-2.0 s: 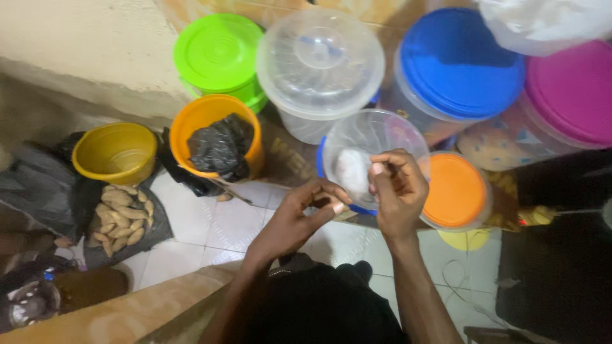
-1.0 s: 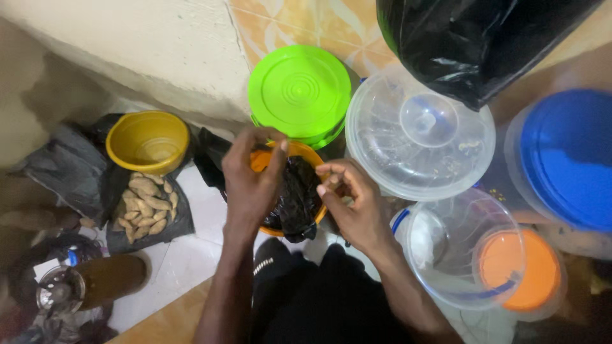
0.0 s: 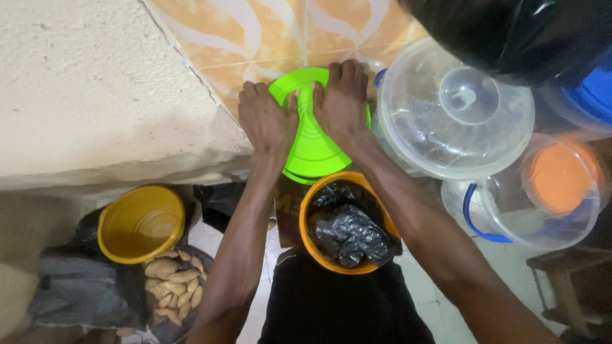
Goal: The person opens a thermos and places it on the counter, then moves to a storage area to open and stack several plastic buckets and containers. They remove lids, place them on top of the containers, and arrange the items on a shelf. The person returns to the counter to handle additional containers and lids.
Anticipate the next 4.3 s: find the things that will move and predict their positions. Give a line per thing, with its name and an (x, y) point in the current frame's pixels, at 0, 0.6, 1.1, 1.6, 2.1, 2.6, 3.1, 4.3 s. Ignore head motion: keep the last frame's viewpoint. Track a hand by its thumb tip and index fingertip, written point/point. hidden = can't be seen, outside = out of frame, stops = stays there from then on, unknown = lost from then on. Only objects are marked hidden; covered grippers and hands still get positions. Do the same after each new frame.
green plastic lid: (314, 122) (309, 117) (307, 119) (418, 190) outside outside outside outside
orange plastic lid: (562, 176) (562, 176) (562, 176) (562, 176) (562, 176) (562, 176) (562, 176) (592, 196)
small clear plastic lid: (566, 178) (566, 178) (566, 178) (566, 178) (566, 178) (566, 178) (566, 178) (604, 197)
left hand: (294, 94)/(270, 90) (283, 91)/(264, 86) (275, 102)/(254, 92) (301, 161)/(298, 151) (584, 251)/(567, 183) outside outside outside/(585, 195)
right hand: (314, 88)/(330, 71) (319, 75)/(332, 57) (337, 72)/(341, 48) (510, 241)/(515, 240) outside outside outside outside

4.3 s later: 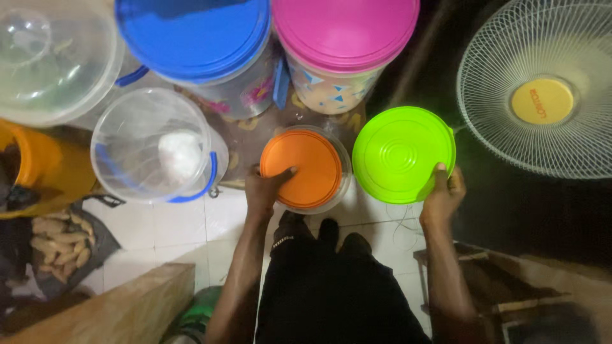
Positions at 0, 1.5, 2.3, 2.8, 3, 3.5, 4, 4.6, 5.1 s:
green plastic lid: (404, 155) (298, 159) (291, 125) stops
large clear domed lid: (40, 50) (40, 50) (40, 50) (40, 50) (50, 48) (98, 62) (95, 58) (76, 47) (116, 108)
orange plastic lid: (300, 169) (291, 163) (284, 162) stops
small clear plastic lid: (308, 170) (292, 164) (286, 163) stops
left hand: (295, 168)/(272, 164) (258, 189)/(258, 179) (71, 224)/(71, 220) outside outside outside outside outside outside
right hand: (440, 167)/(435, 161) (325, 182)/(336, 171) (165, 151)/(161, 142) outside outside (22, 14)/outside (27, 15)/outside outside outside/(52, 50)

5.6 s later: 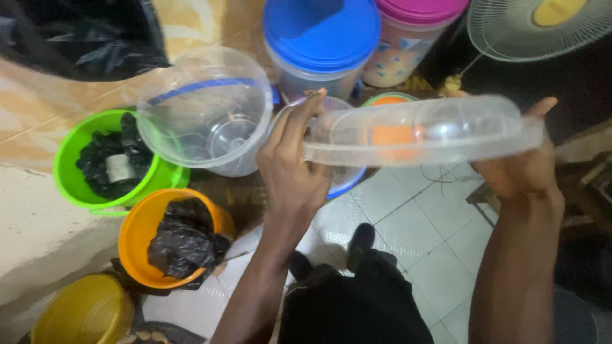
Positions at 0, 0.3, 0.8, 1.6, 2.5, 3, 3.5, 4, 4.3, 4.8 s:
green plastic lid: (390, 96) (390, 96) (390, 96) (420, 110) (408, 121) (404, 121) (397, 121) stops
large clear domed lid: (421, 132) (472, 118) (436, 172) (423, 182) (401, 136) (403, 128) stops
orange plastic lid: (394, 129) (394, 129) (394, 129) (421, 113) (415, 123) (413, 128) (407, 130) stops
small clear plastic lid: (401, 128) (401, 128) (401, 128) (425, 111) hidden hidden hidden hidden hidden hidden
left hand: (329, 126)/(319, 90) (433, 146)/(417, 122) (442, 182)/(430, 166) (408, 185)/(399, 173) (372, 162)/(374, 150) (381, 165)/(380, 152) (392, 180)/(384, 177) (376, 215)/(362, 208) (335, 249)/(321, 243) (336, 195)/(326, 191)
right hand: (544, 88)/(458, 100) (583, 104)/(512, 103) (509, 117)/(475, 125) (456, 119)/(447, 119) (449, 119)/(440, 119) (448, 117)/(452, 99) (460, 107)/(457, 94) (462, 106)/(460, 94) (439, 132)/(438, 122) (423, 119)/(421, 112)

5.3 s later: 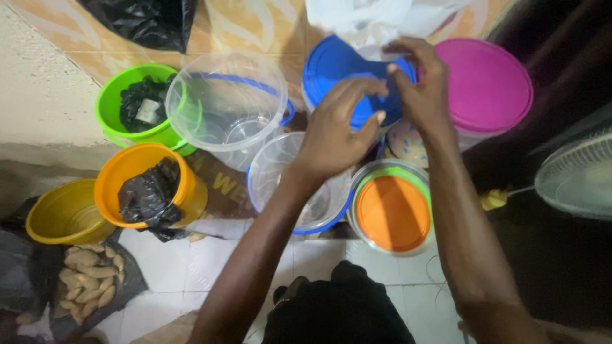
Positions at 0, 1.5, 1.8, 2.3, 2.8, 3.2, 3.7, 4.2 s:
green plastic lid: (394, 203) (394, 203) (394, 203) (394, 203) (394, 203) (394, 203) (394, 203) (388, 218)
large clear domed lid: (394, 207) (394, 207) (394, 207) (394, 207) (394, 207) (394, 207) (394, 207) (389, 222)
blue plastic lid: (356, 81) (368, 105) (384, 147) (464, 227) (431, 238) (440, 222) (469, 208) (490, 213)
orange plastic lid: (393, 213) (393, 213) (393, 213) (393, 213) (393, 213) (393, 213) (393, 213) (390, 227)
left hand: (377, 116)/(377, 90) (314, 77)/(311, 54) (326, 103)/(319, 82) (365, 192)/(386, 199) (368, 219)/(376, 177) (397, 211)/(389, 194) (380, 229)/(368, 224) (369, 242)/(361, 226)
right hand: (393, 68)/(396, 45) (401, 60)/(410, 50) (428, 108)/(423, 104) (569, 259)/(530, 231) (523, 233)/(503, 204) (503, 223)/(491, 209) (524, 215)/(514, 203) (541, 231)/(534, 221)

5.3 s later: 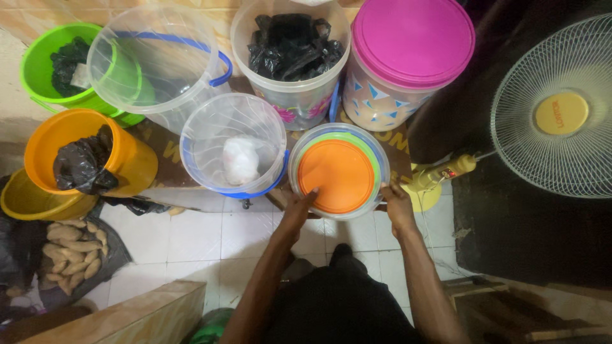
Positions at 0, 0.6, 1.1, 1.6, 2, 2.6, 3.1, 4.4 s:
pink plastic lid: (412, 38) (412, 38) (412, 38) (412, 38) (421, 36) (408, 39) (408, 40) (424, 21)
left hand: (315, 190)/(314, 185) (327, 205)/(299, 169) (331, 177)/(321, 147) (384, 112)/(367, 82) (426, 22)/outside (426, 17)/outside (428, 19)/outside (437, 16)/outside
right hand: (382, 184)/(379, 177) (407, 178)/(411, 169) (415, 156)/(419, 144) (466, 75)/(471, 60) (442, 5)/outside outside outside outside

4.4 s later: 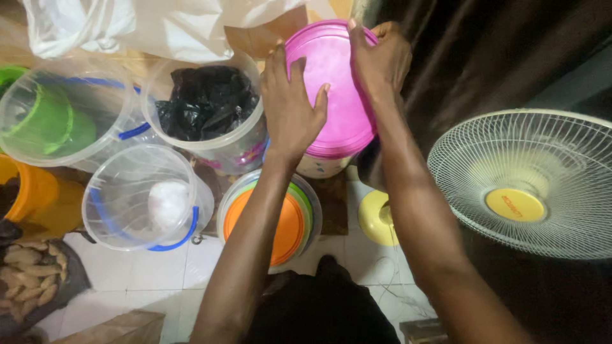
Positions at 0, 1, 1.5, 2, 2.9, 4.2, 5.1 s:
pink plastic lid: (328, 86) (341, 229) (335, 248) (361, 237) (302, 218) hidden hidden
left hand: (325, 89)/(302, 59) (296, 263)/(281, 272) (214, 277)/(200, 262) (239, 257)/(243, 250) (233, 254)/(234, 243) (217, 256)/(204, 237) (122, 340)/(91, 300)
right hand: (354, 24)/(374, 39) (399, 212)/(386, 205) (358, 292)/(364, 270) (374, 285)/(385, 267) (321, 246)/(318, 238) (318, 235)/(329, 220) (269, 338)/(297, 298)

